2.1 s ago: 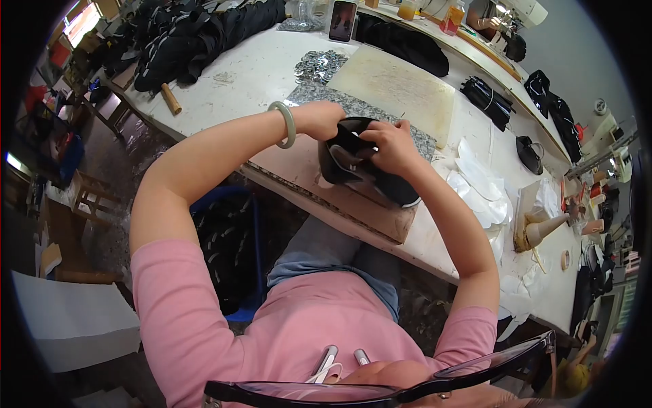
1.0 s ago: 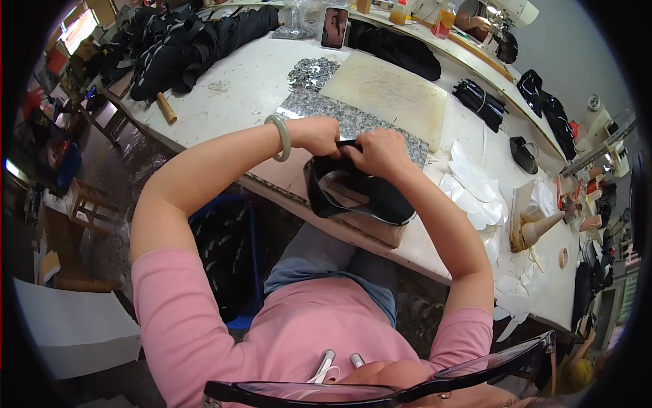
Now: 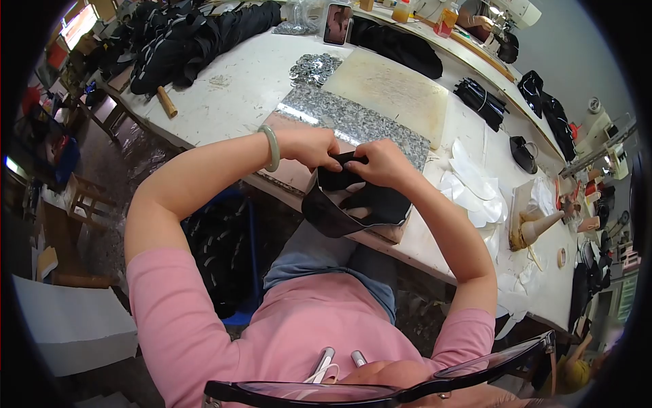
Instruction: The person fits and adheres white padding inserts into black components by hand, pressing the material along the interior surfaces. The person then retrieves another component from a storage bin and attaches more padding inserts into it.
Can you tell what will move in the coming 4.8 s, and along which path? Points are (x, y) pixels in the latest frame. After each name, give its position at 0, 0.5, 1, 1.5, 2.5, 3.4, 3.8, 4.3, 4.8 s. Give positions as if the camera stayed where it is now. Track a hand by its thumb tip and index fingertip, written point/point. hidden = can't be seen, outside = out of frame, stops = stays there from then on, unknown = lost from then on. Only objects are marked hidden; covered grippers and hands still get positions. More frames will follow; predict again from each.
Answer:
glossy black shoe upper: (351, 197) (349, 198) (341, 178) (335, 167) (341, 168) (355, 182) (357, 182) (355, 182) (347, 187)
left hand: (336, 170)/(328, 167) (330, 178)/(328, 173) (316, 161)/(356, 143) (323, 168)/(358, 160) (314, 161)/(344, 163) (351, 176)/(395, 149) (352, 167)/(369, 166) (350, 157)/(356, 151) (335, 159)/(335, 148)
right hand: (349, 168)/(357, 164) (367, 188)/(359, 174) (363, 173)/(363, 159) (367, 176)/(370, 169) (366, 162)/(374, 162) (390, 183)/(392, 175) (377, 186)/(389, 162) (385, 182)/(393, 162) (352, 215)/(350, 175)

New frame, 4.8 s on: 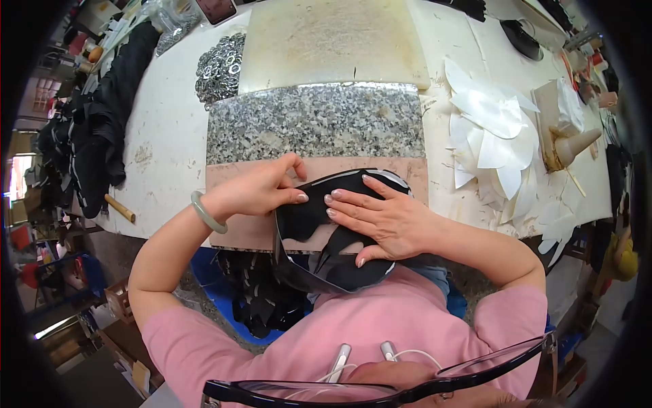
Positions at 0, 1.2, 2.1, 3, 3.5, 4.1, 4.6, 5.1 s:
glossy black shoe upper: (336, 230) (363, 194) (364, 198) (369, 199) (373, 197) (372, 196) (377, 202) (366, 200)
left hand: (304, 200)/(297, 179) (324, 203)/(322, 154) (349, 178)/(355, 125) (337, 173)/(363, 164) (341, 176)/(352, 138) (370, 153)/(367, 117) (362, 131)/(358, 120) (349, 140)/(355, 118)
right hand: (358, 264)/(333, 212) (366, 134)/(367, 138) (378, 179)/(373, 152) (365, 141)/(374, 133) (384, 209)/(360, 180) (387, 164)/(409, 112) (401, 137)/(402, 113) (376, 242)/(352, 206)

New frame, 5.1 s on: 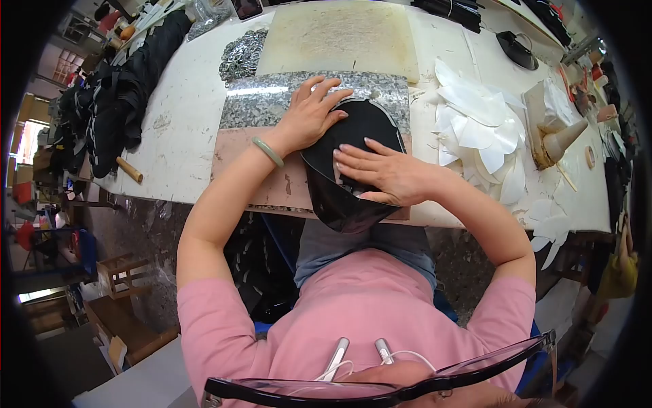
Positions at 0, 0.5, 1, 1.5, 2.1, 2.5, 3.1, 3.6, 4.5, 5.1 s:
glossy black shoe upper: (354, 163) (357, 165) (289, 135) (255, 176) (248, 203) (258, 207) (273, 202) (276, 212) (290, 221) (311, 162)
left hand: (343, 114)/(349, 95) (313, 190)/(327, 175) (255, 162)/(262, 131) (249, 215)/(241, 173) (223, 247)/(231, 187) (299, 257)/(264, 192) (327, 242)/(298, 210) (289, 245)/(289, 205) (340, 248)/(320, 205) (329, 225)/(318, 209)
right hand: (359, 199)/(340, 167) (403, 162)/(397, 155) (313, 192)/(305, 156) (324, 194)/(320, 171) (324, 235)/(333, 223) (323, 251)/(332, 238) (326, 231)/(320, 210) (347, 248)/(349, 239) (343, 230)/(344, 219) (360, 195)/(354, 183)

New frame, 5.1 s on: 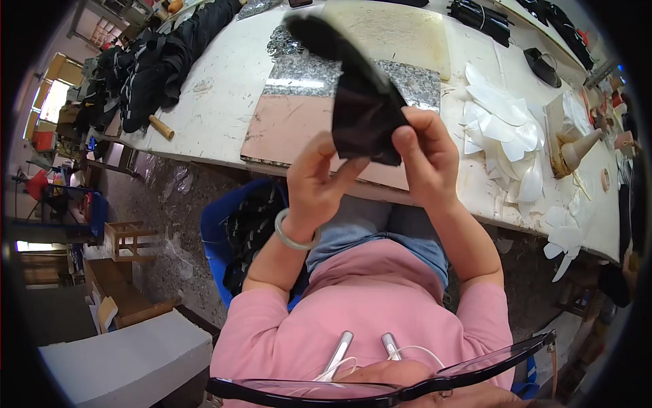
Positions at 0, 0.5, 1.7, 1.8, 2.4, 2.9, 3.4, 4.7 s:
glossy black shoe upper: (359, 100) (375, 106) (373, 114) (373, 112) (358, 126) (343, 136) (368, 123) (346, 107)
left hand: (365, 164)/(358, 144) (344, 163)/(358, 148) (339, 162)/(347, 148) (338, 161)/(348, 150) (313, 162)/(331, 149) (293, 166)/(318, 147) (312, 150)/(336, 135) (358, 143)/(359, 120)
right hand: (399, 131)/(394, 123) (385, 156)/(380, 145) (350, 131)/(350, 128) (352, 131)/(350, 129) (357, 173)/(352, 118) (361, 206)/(345, 149) (381, 206)/(365, 170) (380, 162)/(386, 159)

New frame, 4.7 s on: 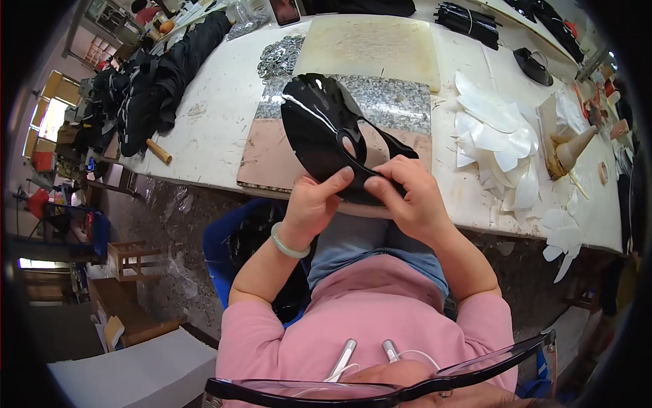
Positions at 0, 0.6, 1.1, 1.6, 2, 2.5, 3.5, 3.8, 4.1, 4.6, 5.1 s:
glossy black shoe upper: (334, 135) (342, 157) (372, 114) (370, 119) (374, 132) (397, 122) (428, 57) (562, 9) (550, 16) (543, 6) hidden
left hand: (347, 170)/(348, 146) (307, 167)/(319, 145) (352, 153)/(337, 125) (365, 144)/(367, 140) (367, 154)/(363, 153) (388, 172)/(379, 159) (418, 119)/(394, 65) (335, 134)/(330, 107) (332, 135)/(330, 111) (338, 67)/(342, 55) outside
right hand: (369, 188)/(375, 184) (403, 139)/(407, 103) (405, 89)/(392, 89) (385, 145)/(381, 130) (386, 142)/(382, 131) (420, 129)/(409, 117) (483, 80)/(476, 34) (533, 8)/outside (551, 12)/(556, 12) (537, 67)/(532, 62) (452, 33)/(453, 39)

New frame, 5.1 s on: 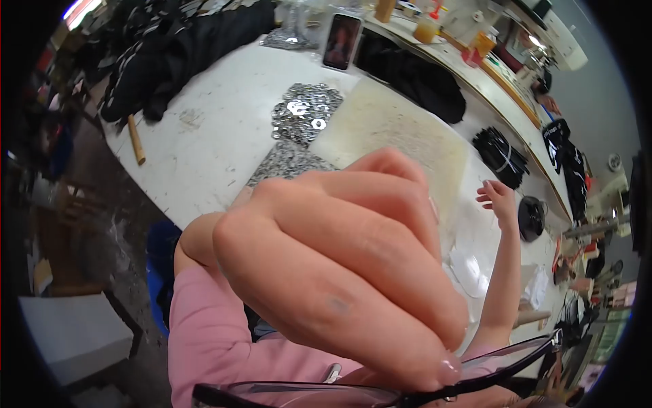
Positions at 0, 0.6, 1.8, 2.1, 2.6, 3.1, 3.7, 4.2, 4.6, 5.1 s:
stack of black shoe uppers with grey lining: hidden hidden (177, 299) (175, 296) (179, 294) (151, 316) (104, 205) (192, 165) (186, 171) (184, 162)
left hand: (435, 387)/(422, 385) (173, 103)/(163, 90) (184, 291)/(183, 317) (192, 269)/(174, 284) (200, 285)/(183, 281) (146, 325)/(141, 320) (94, 199)/(85, 168) (196, 137)/(174, 95) (189, 160)/(174, 133) (201, 175)/(192, 166)
right hand: (486, 182)/(482, 184) (404, 169)/(403, 169) (198, 267)/(201, 234) (199, 267)/(200, 234) (200, 268)/(201, 234) (202, 266)/(194, 236) (217, 294)/(206, 265) (324, 334)/(322, 310) (337, 339)/(338, 325) (334, 337)/(337, 330)

